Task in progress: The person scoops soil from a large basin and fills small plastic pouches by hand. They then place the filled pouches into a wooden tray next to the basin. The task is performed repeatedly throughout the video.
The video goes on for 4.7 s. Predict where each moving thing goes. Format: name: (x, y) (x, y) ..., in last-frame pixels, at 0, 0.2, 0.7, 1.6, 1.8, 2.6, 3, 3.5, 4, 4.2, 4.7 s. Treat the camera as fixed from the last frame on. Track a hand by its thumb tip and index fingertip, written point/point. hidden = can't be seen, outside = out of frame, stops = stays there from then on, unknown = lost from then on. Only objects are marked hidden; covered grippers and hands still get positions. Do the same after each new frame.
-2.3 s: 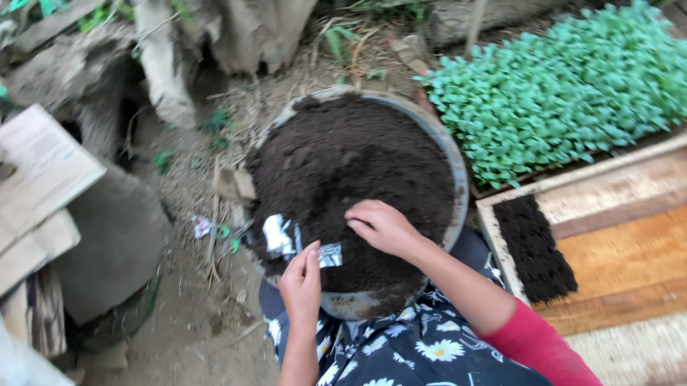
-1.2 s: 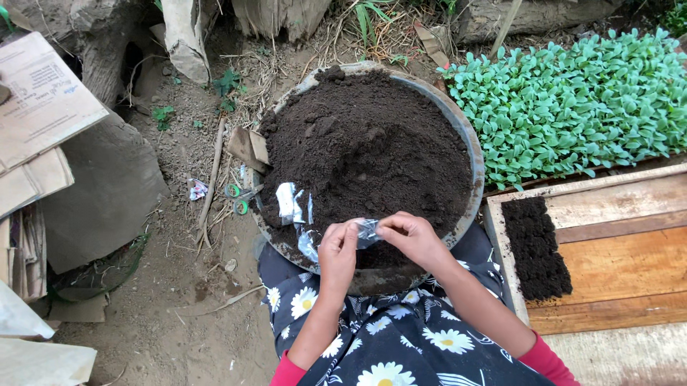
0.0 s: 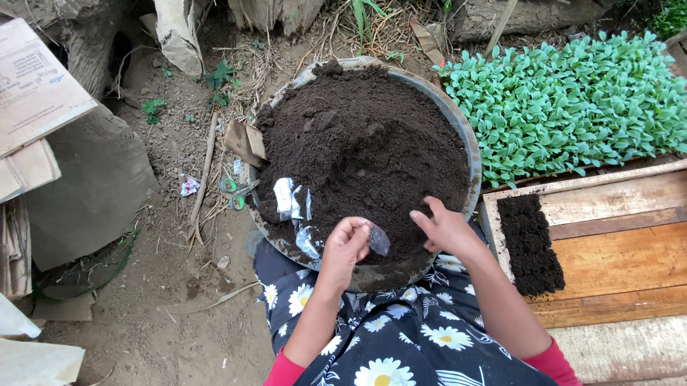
small clear plastic pouch: (377, 239) (374, 227) (366, 208) (378, 224) (381, 225) (359, 226) (364, 224) (358, 211) (319, 194) (304, 187) (267, 171)
left hand: (367, 226)/(369, 223) (362, 224)/(364, 221) (376, 223)/(374, 219) (353, 210)/(357, 195) (364, 214)/(377, 210) (359, 215)/(371, 212) (356, 210)/(365, 215) (348, 214)/(346, 189) (270, 153)/(249, 140) (284, 177)/(272, 168) (307, 230)/(300, 233)
right hand: (415, 213)/(425, 201) (393, 191)/(394, 189) (400, 162)/(394, 170) (391, 214)/(380, 208) (392, 215)/(385, 210) (375, 219)/(373, 195) (381, 212)/(378, 199) (383, 219)/(378, 199) (376, 218)/(374, 206) (344, 229)/(341, 199) (369, 263)/(366, 238)

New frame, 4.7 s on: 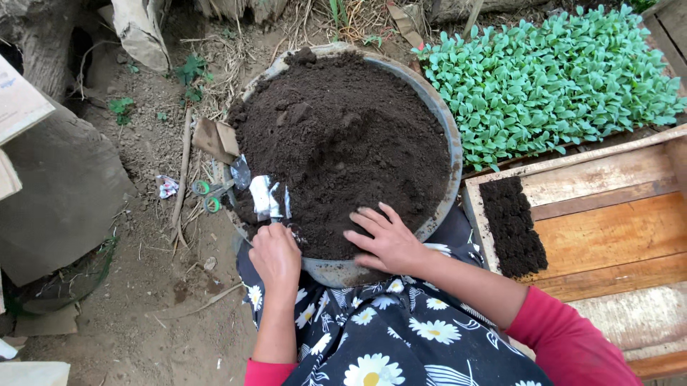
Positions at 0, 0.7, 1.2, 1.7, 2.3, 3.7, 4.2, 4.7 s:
small clear plastic pouch: hidden (325, 220) (343, 220) (354, 222) (352, 229) (366, 235) (347, 222) (347, 223)
left hand: (288, 230)/(280, 234) (314, 213)/(317, 218) (340, 216)/(342, 214) (347, 212)/(353, 228) (343, 211)/(357, 200) (378, 229)/(376, 222) (335, 205)/(353, 209) (330, 205)/(351, 214)
right hand: (353, 261)/(347, 235) (335, 215)/(333, 218) (349, 214)/(351, 205) (363, 208)/(362, 222) (359, 215)/(353, 210) (363, 212)/(362, 208) (362, 236)/(362, 202) (362, 221)/(349, 204)

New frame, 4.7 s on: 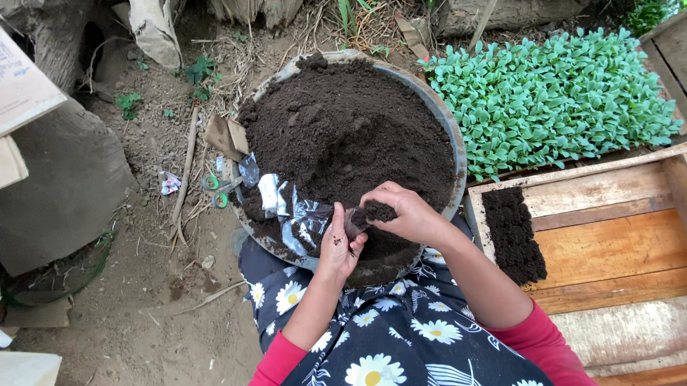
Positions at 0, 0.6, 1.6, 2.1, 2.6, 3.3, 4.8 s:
small clear plastic pouch: (355, 222) (367, 236) (579, 267) (519, 297) (508, 296) stops
small clear plastic pouch: hidden hidden (324, 215) (327, 215) (329, 215) (340, 215) (348, 216)
left hand: (337, 204)/(357, 214) (350, 208)/(366, 227) (318, 214)/(315, 199) unknown
right hand: (371, 220)/(358, 203) (371, 256)/(351, 217) (560, 273)/(556, 266) (517, 306)/(516, 288) (509, 308)/(503, 295) (372, 265)/(372, 216) (350, 205)/(357, 177)

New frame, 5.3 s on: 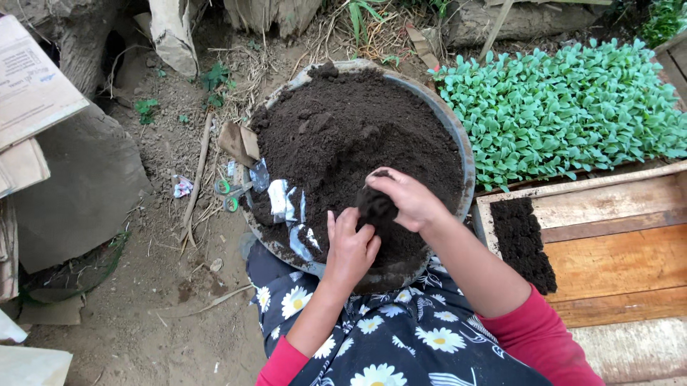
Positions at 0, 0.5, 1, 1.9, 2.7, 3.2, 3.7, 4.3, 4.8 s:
small clear plastic pouch: (365, 222) (369, 223) (362, 230) (367, 233) (355, 229) (361, 228) (371, 245) (500, 250) (562, 305)
left hand: (376, 234)/(371, 232) (351, 219)/(357, 208) (350, 217)/(363, 215) (349, 219)/(364, 213) (342, 210)/(358, 218) (347, 208)/(359, 218) (360, 215)/(386, 232) (356, 225)/(365, 223) (297, 231)/(289, 232)
right hand: (371, 182)/(369, 183) (375, 217)/(372, 212) (374, 219)/(377, 205) (375, 231)/(366, 221) (377, 225)/(370, 204) (378, 227)/(365, 203) (381, 265)/(363, 232) (492, 261)/(487, 241) (550, 308)/(548, 306)

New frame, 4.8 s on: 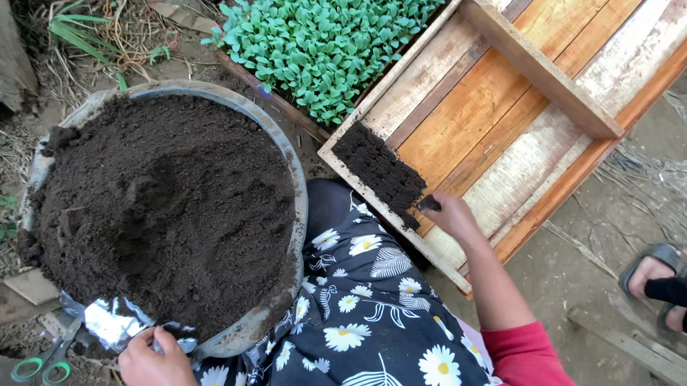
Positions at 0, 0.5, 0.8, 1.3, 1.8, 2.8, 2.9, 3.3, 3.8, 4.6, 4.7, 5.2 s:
small clear plastic pouch: (428, 204) (417, 218) stops
small clear plastic pouch: hidden hidden hidden hidden (121, 360) (198, 303) (205, 299) (208, 315) (195, 309) (198, 285) (199, 294) (203, 314)
left hand: (157, 331)/(151, 336) (157, 337)/(149, 344) (161, 335)/(154, 341) (152, 336)/(147, 339) (111, 369)/(118, 359) (182, 311)/(191, 304) (184, 308)/(195, 297) (205, 310)/(201, 308) (172, 314)/(178, 309) (215, 290)/(207, 288) (212, 290)/(204, 292) (184, 308)/(183, 309)
right hand: (421, 214)/(420, 211) (426, 227)/(417, 206) (430, 216)/(420, 202) (278, 238)/(270, 203) (231, 259)/(205, 233) (214, 298)/(214, 297) (216, 292)/(211, 291) (206, 293)/(200, 287) (196, 234)/(225, 237) (176, 277)/(159, 268) (196, 280)/(177, 269) (199, 292)/(183, 298)

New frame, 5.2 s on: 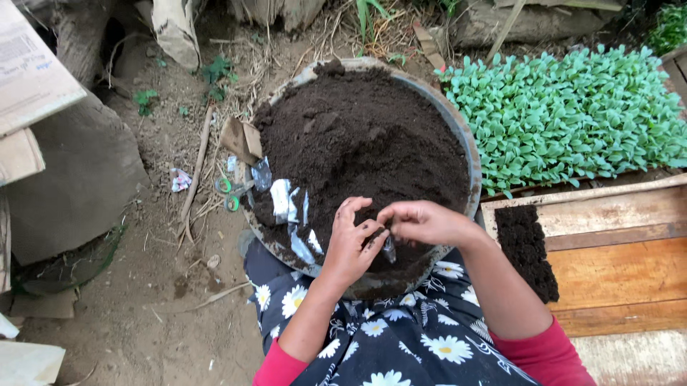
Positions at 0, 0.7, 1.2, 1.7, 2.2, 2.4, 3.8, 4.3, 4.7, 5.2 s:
small clear plastic pouch: (386, 244) (360, 229) (366, 225) (372, 232) (434, 268) (496, 268) (545, 316) stops
small clear plastic pouch: hidden hidden hidden hidden hidden hidden (302, 249) (312, 240) (332, 230) (370, 240)
left hand: (386, 231)/(381, 231) (348, 210)/(364, 214) (355, 208)/(363, 214) (365, 209)/(371, 220) (388, 240)/(401, 246) (354, 238)/(362, 236) (290, 236)/(296, 228) (294, 233)/(300, 224) (312, 224)/(320, 212) (364, 231)/(370, 249)
right hand: (393, 229)/(377, 224) (373, 217)/(377, 191) (380, 227)/(372, 209) (384, 231)/(375, 217) (426, 278)/(414, 264) (483, 278)/(474, 257) (547, 311)/(543, 297) (347, 183)/(354, 184) (368, 217)/(366, 216) (375, 224)/(373, 234)

